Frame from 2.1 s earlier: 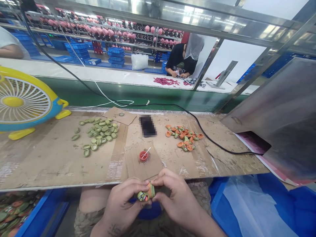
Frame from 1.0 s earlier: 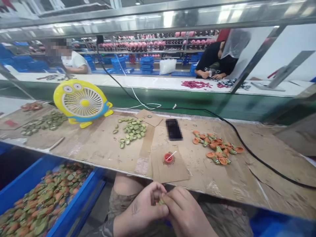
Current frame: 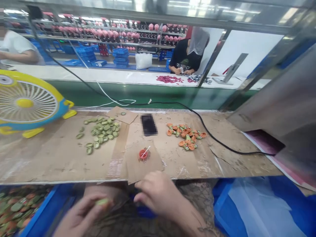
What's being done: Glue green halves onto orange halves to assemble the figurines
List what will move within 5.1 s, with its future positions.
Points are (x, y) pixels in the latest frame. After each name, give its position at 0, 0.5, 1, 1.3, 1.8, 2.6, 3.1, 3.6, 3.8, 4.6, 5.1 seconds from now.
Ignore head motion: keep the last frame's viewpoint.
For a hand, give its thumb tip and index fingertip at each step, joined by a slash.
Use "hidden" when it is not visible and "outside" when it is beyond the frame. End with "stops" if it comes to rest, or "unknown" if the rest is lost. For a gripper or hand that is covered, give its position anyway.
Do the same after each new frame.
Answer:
orange figurine half with green head: hidden hidden (137, 184) (135, 177) (131, 158) (130, 161) (131, 162) (132, 160) (130, 156) (133, 157) (129, 155)
white glue applicator stick: (146, 151) (146, 151) (146, 151) (146, 151) (143, 154) (137, 157) (139, 156) (140, 153) (145, 151) (140, 154) (145, 153)
right hand: (138, 194)/(140, 188) (185, 147)/(183, 142) (140, 184)/(136, 177) (142, 175)/(138, 167) (143, 153)/(140, 155) (140, 155)/(138, 157) (140, 154)/(138, 157) (143, 152)/(140, 155) (147, 151)/(144, 154) (142, 152)/(139, 156) (146, 153)/(143, 157)

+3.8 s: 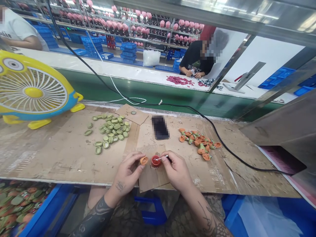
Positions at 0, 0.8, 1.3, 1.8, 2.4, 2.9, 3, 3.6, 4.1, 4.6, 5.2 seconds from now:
orange figurine half with green head: (144, 161) (146, 162) (142, 159) (144, 161) (143, 162) (143, 160) (142, 159) (141, 161) (141, 162) (140, 162) (135, 160)
white glue applicator stick: (161, 157) (157, 160) (159, 159) (161, 158) (156, 160) (162, 157) (159, 159) (155, 159) (154, 157) (154, 159) (157, 158)
left hand: (143, 163)/(146, 157) (143, 163)/(145, 158) (144, 163)/(144, 153) (145, 164)/(145, 158) (145, 165)/(147, 159) (145, 164)/(145, 157) (145, 163)/(145, 156) (145, 164)/(144, 158) (144, 164)/(144, 159) (141, 163)/(142, 161) (136, 161)/(138, 158)
right hand: (163, 157)/(159, 160) (158, 159)/(155, 162) (160, 159)/(157, 162) (164, 157)/(160, 159) (158, 158)/(155, 161) (163, 156)/(160, 160) (161, 158)/(159, 161) (158, 157)/(155, 160) (156, 156)/(153, 160) (157, 157)/(154, 160) (151, 142)/(149, 139)

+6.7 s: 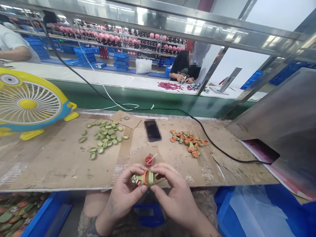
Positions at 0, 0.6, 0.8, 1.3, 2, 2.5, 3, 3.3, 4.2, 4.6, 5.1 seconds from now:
orange figurine half with green head: (141, 178) (148, 181) (148, 182) (149, 187) (150, 183) (159, 191) (160, 198) (159, 194) (154, 192) (155, 197) (156, 199)
green oval half: (152, 178) (156, 180) (156, 182) (157, 186) (155, 187) (167, 194) (168, 201) (167, 196) (162, 190) (164, 194) (165, 196)
left hand: (146, 185)/(143, 175) (153, 188)/(150, 176) (154, 192)/(151, 178) (155, 194)/(153, 182) (157, 191)/(150, 172) (167, 202)/(160, 182) (166, 205)/(163, 189) (167, 205)/(161, 188) (160, 199)/(157, 186) (160, 203)/(159, 192) (162, 206)/(158, 195)
right hand: (155, 186)/(149, 172) (160, 185)/(154, 176) (161, 186)/(155, 178) (163, 188)/(154, 185) (162, 191)/(157, 187) (171, 199)/(166, 191) (175, 203)/(167, 198) (173, 198)/(167, 191) (165, 195)/(161, 185) (168, 198)/(161, 191) (170, 201)/(165, 194)

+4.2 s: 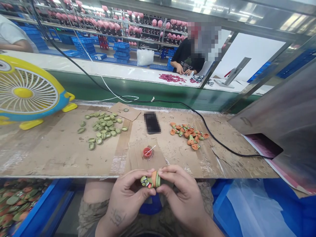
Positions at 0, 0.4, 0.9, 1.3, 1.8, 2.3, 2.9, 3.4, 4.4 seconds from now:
orange figurine half with green head: (149, 181) (151, 186) (151, 188) (150, 189) (153, 198) (146, 196) (144, 190) (145, 190) (145, 198)
green oval half: (158, 180) (159, 184) (161, 186) (160, 187) (162, 195) (164, 190) (157, 190) (155, 188) (154, 194)
left hand: (156, 188)/(153, 176) (155, 192)/(154, 182) (157, 195)/(153, 184) (160, 199)/(154, 186) (165, 214)/(158, 195) (155, 204)/(147, 192) (149, 201)/(144, 185) (153, 201)/(149, 186) (154, 208)/(152, 194)
right hand: (160, 185)/(157, 175) (163, 187)/(156, 180) (165, 190)/(159, 184) (161, 191)/(158, 184) (160, 202)/(161, 194) (167, 196)/(165, 188) (159, 197)/(154, 186) (159, 195)/(152, 187) (158, 199)/(152, 193)

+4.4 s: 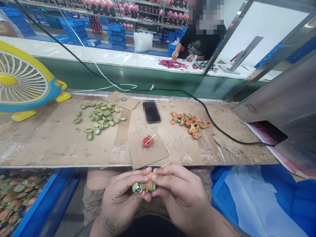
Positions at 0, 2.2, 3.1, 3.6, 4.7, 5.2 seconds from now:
white glue applicator stick: (150, 139) (150, 139) (148, 140) (150, 138) (141, 144) (143, 142)
orange figurine half with green head: hidden hidden (131, 141) (131, 145) (132, 148) (133, 147)
left hand: (153, 195)/(151, 182) (67, 183)/(66, 177) (133, 143)/(132, 138) (134, 146)/(132, 143) (136, 149)/(133, 147) (136, 150)/(135, 144)

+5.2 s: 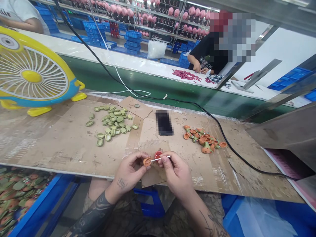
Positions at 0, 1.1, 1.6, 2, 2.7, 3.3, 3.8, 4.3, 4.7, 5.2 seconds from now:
white glue applicator stick: (160, 159) (159, 155) (162, 154) (164, 155) (159, 157) (167, 153) (161, 153) (156, 152) (162, 152) (162, 154)
orange figurine half with green head: (147, 161) (147, 158) (146, 157) (145, 158) (145, 159) (144, 157) (144, 157) (144, 157) (142, 156) (125, 178)
left hand: (149, 165)/(149, 159) (147, 160)/(150, 151) (148, 161)/(148, 149) (148, 162)/(148, 155) (149, 164)/(149, 156) (148, 162)/(148, 154) (149, 160)/(147, 154) (147, 160)/(146, 155) (146, 159)/(145, 155) (125, 180)/(125, 172)
right hand: (164, 157)/(160, 160) (162, 153)/(158, 157) (165, 154)/(161, 156) (166, 154)/(162, 157) (161, 154)/(157, 158) (168, 152)/(165, 155) (164, 151)/(160, 156) (158, 150)/(155, 153) (167, 150)/(165, 148) (146, 127)/(143, 122)

